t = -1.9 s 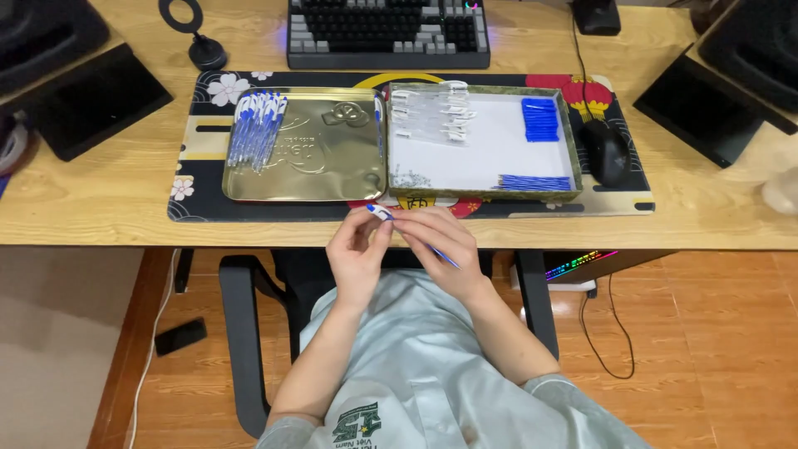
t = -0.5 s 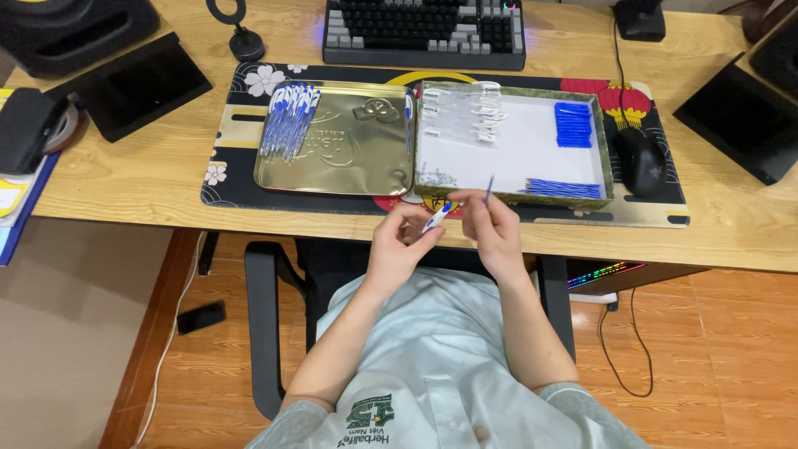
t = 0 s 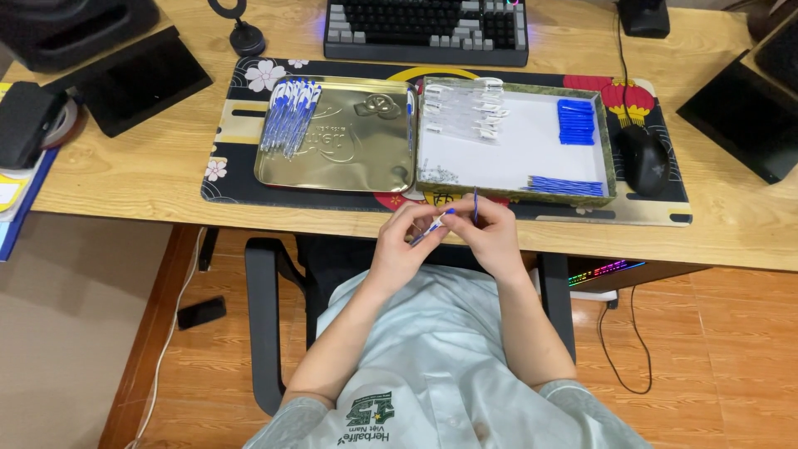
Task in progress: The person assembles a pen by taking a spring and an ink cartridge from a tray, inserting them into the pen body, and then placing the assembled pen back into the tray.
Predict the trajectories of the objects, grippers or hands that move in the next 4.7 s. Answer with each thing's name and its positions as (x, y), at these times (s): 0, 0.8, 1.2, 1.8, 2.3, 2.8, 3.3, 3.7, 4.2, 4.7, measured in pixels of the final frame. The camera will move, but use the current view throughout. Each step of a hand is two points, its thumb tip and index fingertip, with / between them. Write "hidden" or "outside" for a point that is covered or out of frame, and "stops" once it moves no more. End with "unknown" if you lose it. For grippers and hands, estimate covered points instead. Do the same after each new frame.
blue ink cartridge: (475, 207) (525, 204) (486, 213) (488, 215) (464, 225) (489, 203) (608, 102) (578, 104) (583, 102) (570, 115)
clear pen body with white clip: (426, 232) (435, 227) (419, 228) (427, 240) (406, 234) (405, 234) (408, 206) stops
blue pen plunger: (449, 212) (476, 206) (447, 221) (448, 224) (427, 214) (453, 198) (584, 109) (573, 108) (574, 108) hidden
left hand: (446, 229)/(440, 209) (443, 230)/(448, 218) (441, 229)/(439, 221) (437, 232)/(443, 224) (415, 212)/(421, 204) (420, 217)/(427, 199) (409, 207)/(428, 207) (408, 206)/(429, 212) (412, 208)/(431, 216) (416, 210)/(429, 202)
right hand: (441, 217)/(441, 210) (496, 196)/(484, 195) (448, 214)/(446, 211) (454, 211)/(449, 213) (434, 226)/(431, 215) (457, 210)/(452, 198) (592, 116)/(594, 113) (575, 117)/(579, 113) (583, 115)/(581, 108) (551, 105)/(535, 111)

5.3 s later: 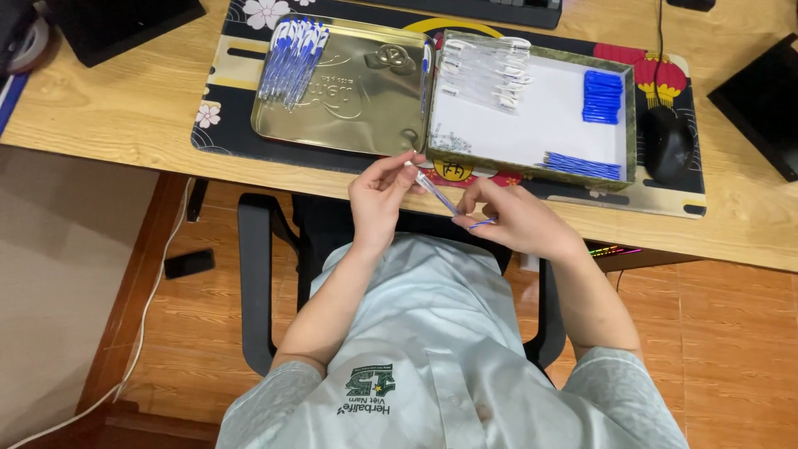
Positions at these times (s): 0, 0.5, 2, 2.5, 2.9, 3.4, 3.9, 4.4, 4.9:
blue ink cartridge: (481, 224) (539, 167) (635, 41) (532, 27) (509, 30) (484, 95) (513, 72) (474, 125) (460, 130)
clear pen body with white clip: (435, 192) (477, 170) (576, 66) (508, 51) (490, 49) hidden hidden hidden hidden
blue ink cartridge: (439, 196) (472, 171) (450, 145) (442, 140) (443, 143) (439, 142) (445, 138) (445, 140) (434, 144)
small metal spring: hidden hidden (464, 124) (452, 118) (452, 121) (448, 120) (487, 103) (467, 146) hidden
left hand: (414, 167)/(414, 152) (435, 177)/(439, 164) stops
right hand: (461, 219)/(468, 206) (483, 173)/(482, 160) (579, 43)/(585, 33) (519, 49)/(518, 50) (508, 49)/(503, 50) (458, 113)/(445, 114) (492, 99)/(488, 108) (469, 147)/(477, 146) (453, 142)/(442, 131)

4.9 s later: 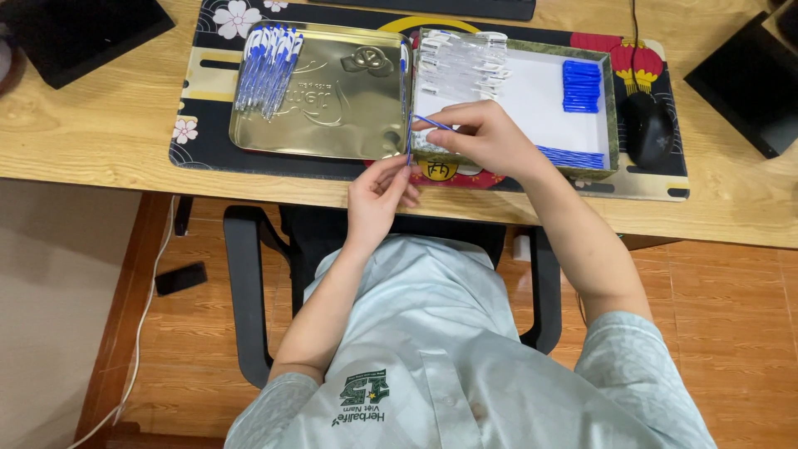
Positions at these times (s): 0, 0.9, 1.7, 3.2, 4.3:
blue ink cartridge: (433, 122) (541, 114) (560, 130) (464, 117) (472, 133)
blue ink cartridge: (409, 138) (537, 126) (562, 149) hidden hidden
left hand: (408, 171)/(412, 158) (412, 177)/(418, 161) (405, 171)/(413, 153) (378, 104)/(379, 97) (393, 132)/(397, 103)
right hand: (426, 136)/(414, 125) (544, 126)/(543, 130) (552, 142)/(564, 139) (462, 138)/(460, 132) (469, 153)/(467, 146)

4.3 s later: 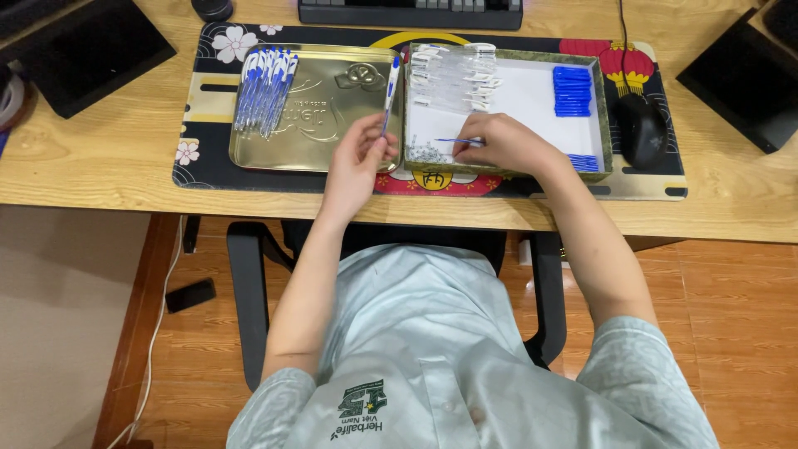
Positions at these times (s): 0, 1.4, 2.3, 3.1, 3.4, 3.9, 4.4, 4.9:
blue ink cartridge: (459, 141) (481, 171) (470, 209) (468, 213) (484, 189) (485, 191) (499, 179) (525, 186)
clear pen body with white clip: (389, 97) (429, 194) (420, 187) (434, 178) (434, 187) (431, 186) (441, 194) (456, 203)
blue pen plunger: (397, 61) (445, 179) (399, 148) (406, 161) (426, 170) (422, 168) (456, 181) (480, 187)
left hand: (381, 143)/(384, 116) (435, 205)/(431, 185) (421, 171)/(423, 148) (427, 175)/(420, 155) (443, 187)/(435, 165) (441, 186)/(433, 167) (453, 197)/(442, 181) (466, 210)/(469, 184)
right hand: (457, 161)/(455, 154) (468, 173)/(448, 171) (442, 189)/(429, 180) (439, 186)/(433, 173) (457, 184)/(449, 181) (457, 185)/(449, 181) (481, 177)/(458, 172) (485, 178)/(478, 176)

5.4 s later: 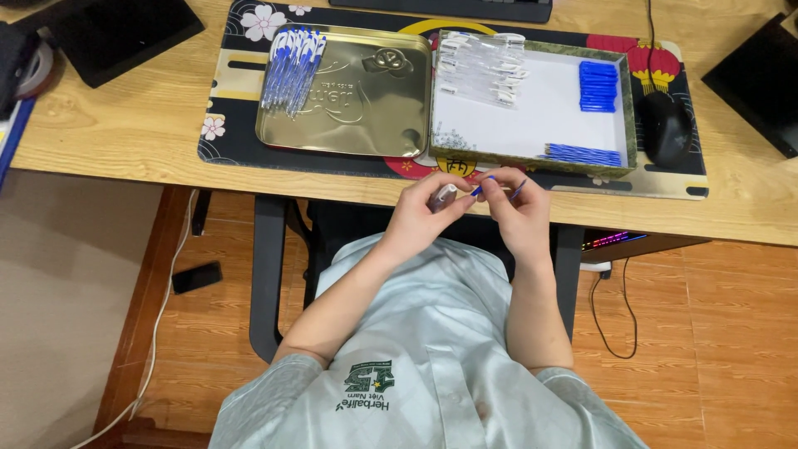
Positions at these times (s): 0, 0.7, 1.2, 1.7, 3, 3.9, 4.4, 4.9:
blue ink cartridge: (519, 188) (512, 197) (486, 203) (527, 180) (620, 72) (577, 139) (551, 180) (530, 174)
clear pen body with white clip: (441, 197) (448, 215) (423, 198) (426, 194) (401, 202) (427, 196) (479, 179) (501, 163)
blue pen plunger: (480, 188) (482, 193) (451, 178) (491, 161) (599, 76) hidden hidden hidden
blue ink cartridge: hidden hidden hidden hidden hidden (432, 198) (482, 179) (480, 176)
left hand: (473, 199)/(471, 185) (467, 206)/(471, 199) (442, 178)/(450, 165) (449, 188)/(451, 160) (404, 163)/(433, 175) (394, 165)/(422, 164) (435, 180)/(452, 173) (455, 190)/(461, 177)
right hand: (485, 179)/(480, 176) (486, 181)/(480, 185) (459, 196)/(457, 184) (493, 174)/(492, 160) (614, 74)/(616, 60) (454, 214)/(452, 193) (506, 178)/(514, 171) (494, 172)/(486, 165)

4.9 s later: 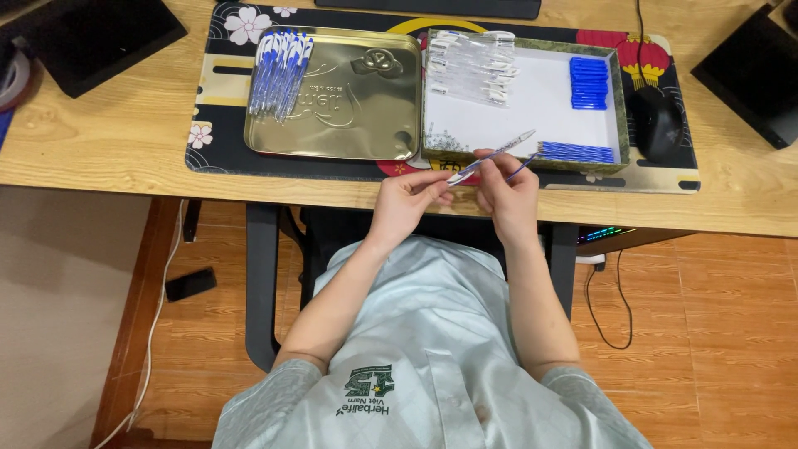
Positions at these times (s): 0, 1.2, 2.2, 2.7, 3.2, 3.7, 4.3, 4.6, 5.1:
blue ink cartridge: (521, 166) (552, 39) (477, 95) (473, 93) (469, 86) (477, 105) (515, 78) (468, 123) (466, 121)
clear pen body with white clip: (491, 156) (525, 52) (473, 78) hidden hidden hidden hidden hidden hidden
blue ink cartridge: (471, 170) (412, 130) (413, 133) (417, 135) (421, 136) (429, 135) (432, 136) stops
small metal spring: hidden (410, 108) (415, 111) (420, 113) (425, 114) (436, 117) (469, 92) (467, 135) (460, 143)
left hand: (447, 185)/(452, 171) (414, 162)/(419, 149) (413, 165)/(418, 152) (415, 164)/(420, 152) (416, 166)/(423, 154) (418, 169)/(425, 156) stops
right hand: (485, 165)/(476, 158) (522, 42)/(523, 18) (482, 104)/(480, 80) (474, 105)/(479, 102) (465, 106)/(481, 100) (441, 121)/(438, 122) (477, 86)/(470, 91) (472, 137)/(471, 134) (461, 145)/(462, 141)

